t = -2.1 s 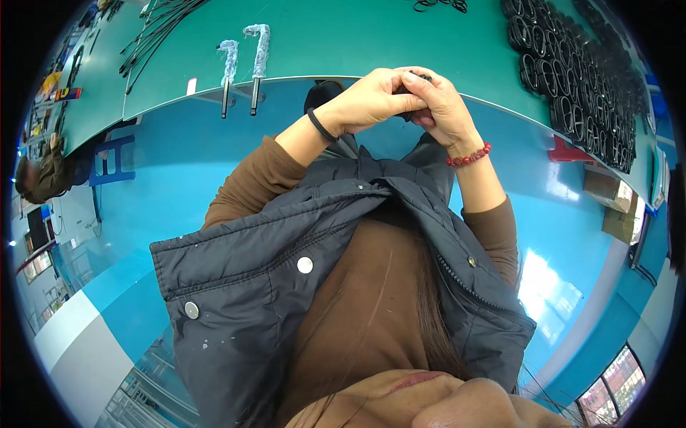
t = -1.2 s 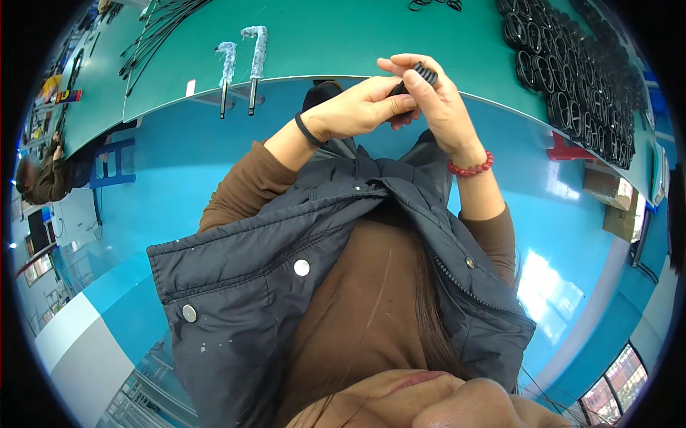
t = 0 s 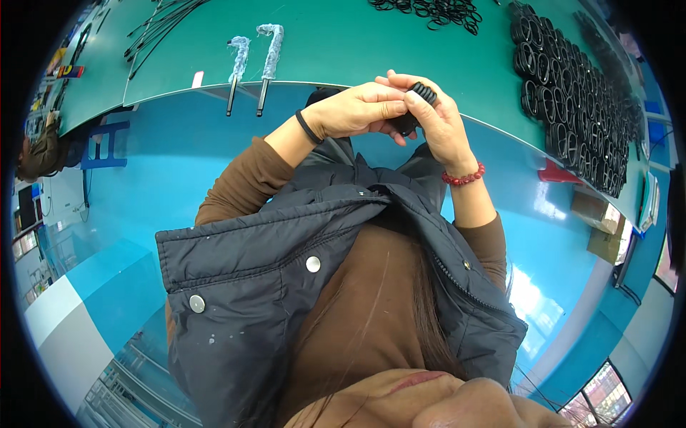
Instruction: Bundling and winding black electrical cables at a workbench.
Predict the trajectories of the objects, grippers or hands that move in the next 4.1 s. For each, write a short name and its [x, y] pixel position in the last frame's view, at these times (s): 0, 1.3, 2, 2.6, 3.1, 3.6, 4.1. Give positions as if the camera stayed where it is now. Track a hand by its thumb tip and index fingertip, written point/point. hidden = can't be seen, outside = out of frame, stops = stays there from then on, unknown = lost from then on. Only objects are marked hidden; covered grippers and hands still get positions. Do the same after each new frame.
coiled black cable: [413, 108] [366, 40] [383, 56] [410, 92] [397, 74] [404, 75] [408, 74]
black rubber band: hidden [410, 57] [392, 85] [403, 94] hidden hidden hidden
left hand: [404, 103]/[422, 109] [371, 52]/[381, 58] [381, 63]/[390, 69] [404, 106]/[402, 115] [392, 78]/[405, 82] [388, 80]/[399, 75] [401, 100]/[404, 88]
right hand: [406, 96]/[394, 81] [418, 59]/[415, 57] [410, 90]/[395, 77] [412, 91]/[392, 67] [428, 55]/[412, 49] [411, 61]/[396, 60] [414, 59]/[400, 55]

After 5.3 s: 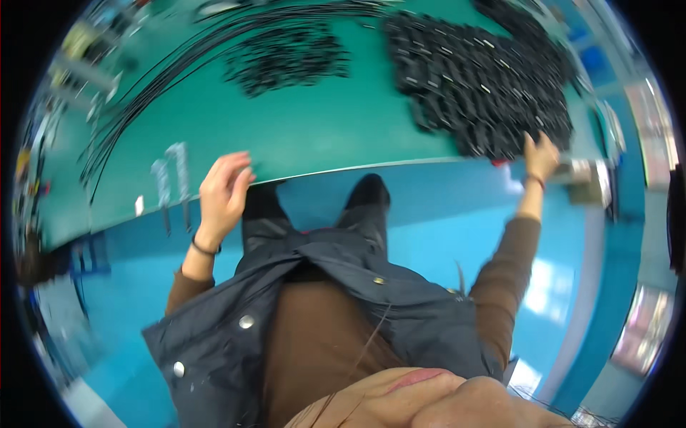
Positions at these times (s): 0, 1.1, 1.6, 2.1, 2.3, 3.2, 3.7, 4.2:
long black cable: hidden [178, 30] [87, 119] [63, 319] [97, 336] [194, 239] [238, 236] [247, 221]
left hand: [247, 172]/[249, 162] [132, 34]/[128, 31] [97, 128]/[102, 122] [97, 290]/[111, 280] [118, 325]/[135, 313] [149, 247]/[179, 234] [235, 232]/[267, 211] [249, 233]/[273, 215]
right hand: [530, 139]/[542, 138] [214, 10]/[222, 2] unknown

